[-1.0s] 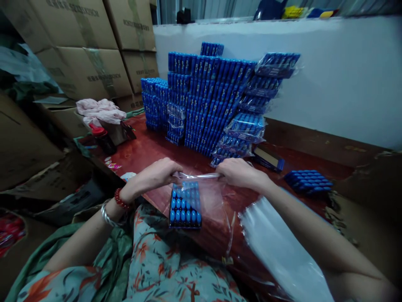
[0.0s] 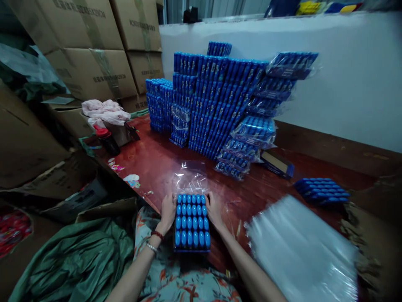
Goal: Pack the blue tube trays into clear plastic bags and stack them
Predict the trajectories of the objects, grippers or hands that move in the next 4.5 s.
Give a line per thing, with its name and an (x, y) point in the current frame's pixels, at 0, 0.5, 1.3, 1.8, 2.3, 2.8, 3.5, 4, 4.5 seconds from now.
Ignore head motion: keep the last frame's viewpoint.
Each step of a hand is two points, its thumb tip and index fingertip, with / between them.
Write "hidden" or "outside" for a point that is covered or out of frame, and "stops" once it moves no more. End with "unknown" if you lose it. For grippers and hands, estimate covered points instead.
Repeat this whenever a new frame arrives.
tray of blue tubes: (192, 222) (204, 254) (206, 247) (207, 245) (200, 242) (204, 224) (181, 209) (178, 210) (167, 206)
clear plastic bag: (191, 180) (201, 196) (200, 194) (196, 195) (197, 235) (197, 215) (192, 180) (187, 188) (184, 186)
left hand: (175, 196)/(175, 200) (182, 212)/(180, 219) (185, 216)/(186, 215) (182, 221)/(186, 223) (170, 285)/(173, 276) (175, 230)/(174, 234) (169, 154)/(175, 156) (171, 155)/(176, 160) (163, 157)/(171, 160)
right hand: (206, 196)/(205, 200) (221, 213)/(221, 216) (223, 216)/(220, 213) (223, 224)/(220, 229) (231, 293)/(224, 276) (230, 227)/(229, 234) (221, 149)/(226, 147) (172, 159)/(172, 158) (368, 132)/(359, 128)

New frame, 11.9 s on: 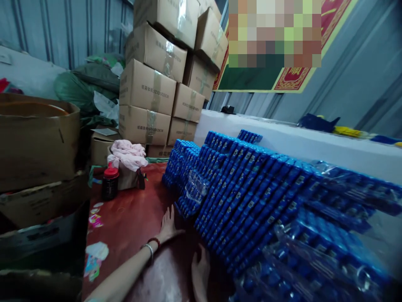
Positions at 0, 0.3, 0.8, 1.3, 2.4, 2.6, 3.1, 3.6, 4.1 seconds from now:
stack of blue tube trays: (178, 165) (178, 165) (178, 165) (178, 165) (178, 165) (178, 165) (176, 163) (170, 165) (160, 175)
tray of blue tubes: hidden hidden hidden hidden hidden (183, 151) (183, 150) (176, 151) (166, 155)
left hand: (183, 231)/(171, 206) (188, 222)/(177, 197) (186, 223)/(179, 197) (187, 225)/(179, 199) (185, 223)/(174, 197) (172, 198)/(157, 185) (173, 187)/(163, 173) (167, 191)/(155, 178) (156, 208)/(139, 193)
right hand: (197, 252)/(197, 243) (198, 254)/(197, 246) (198, 255)/(193, 251) stops

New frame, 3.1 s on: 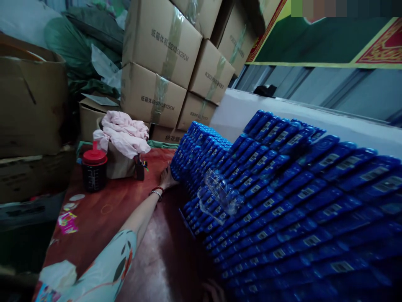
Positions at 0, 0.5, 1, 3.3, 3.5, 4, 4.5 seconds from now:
stack of blue tube trays: (187, 154) (180, 156) (164, 172) hidden hidden hidden hidden
tray of blue tubes: (198, 137) (189, 137) (177, 142) outside stops
left hand: (179, 182)/(167, 163) (171, 187)/(157, 168) (154, 211)/(133, 189) outside outside unknown

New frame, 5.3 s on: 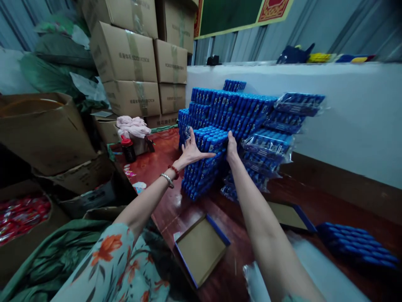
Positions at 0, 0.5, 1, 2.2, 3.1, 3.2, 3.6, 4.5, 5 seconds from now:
tray of blue tubes: (210, 140) (222, 210) (201, 242) (208, 249) (208, 249) (208, 249) (208, 249) (208, 249) (200, 267)
shallow blue cardboard tray: (201, 249) (198, 256) (195, 263) (200, 276) (200, 276) (200, 276) (200, 276) (200, 276) hidden
clear plastic bag: hidden hidden hidden outside (260, 264) (247, 262) (228, 248) (216, 212) (207, 216)
left hand: (215, 155)/(191, 127) (216, 253)/(188, 208) (191, 292)/(174, 234) (223, 246)/(219, 217) (258, 238)/(249, 223) (244, 236)/(242, 226) (224, 225)/(221, 227) (198, 205)/(199, 207) (184, 229)/(187, 232)

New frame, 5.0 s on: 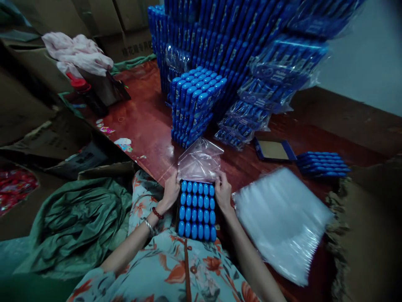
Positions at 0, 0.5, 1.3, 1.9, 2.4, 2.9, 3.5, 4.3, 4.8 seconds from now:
shallow blue cardboard tray: hidden hidden hidden hidden hidden hidden (198, 195) (189, 181) (189, 185)
clear plastic bag: (200, 162) (200, 161) (208, 164) (208, 163) (200, 175) (197, 200) (210, 182) (188, 158) (193, 162)
left hand: (179, 176)/(182, 178) (185, 180)/(181, 183) (184, 175)/(185, 180) (184, 181)/(188, 181) (174, 200)/(183, 197) (170, 237)/(172, 236) (174, 164)/(181, 160) (177, 126)/(187, 128) (179, 134)/(189, 136)
right hand: (217, 179)/(213, 172) (214, 178)/(214, 171) (220, 182)/(220, 184) (215, 178)/(216, 182) (221, 216)/(212, 212) (220, 250)/(215, 239) (263, 170)/(253, 170) (196, 130)/(188, 121) (219, 99)/(213, 102)

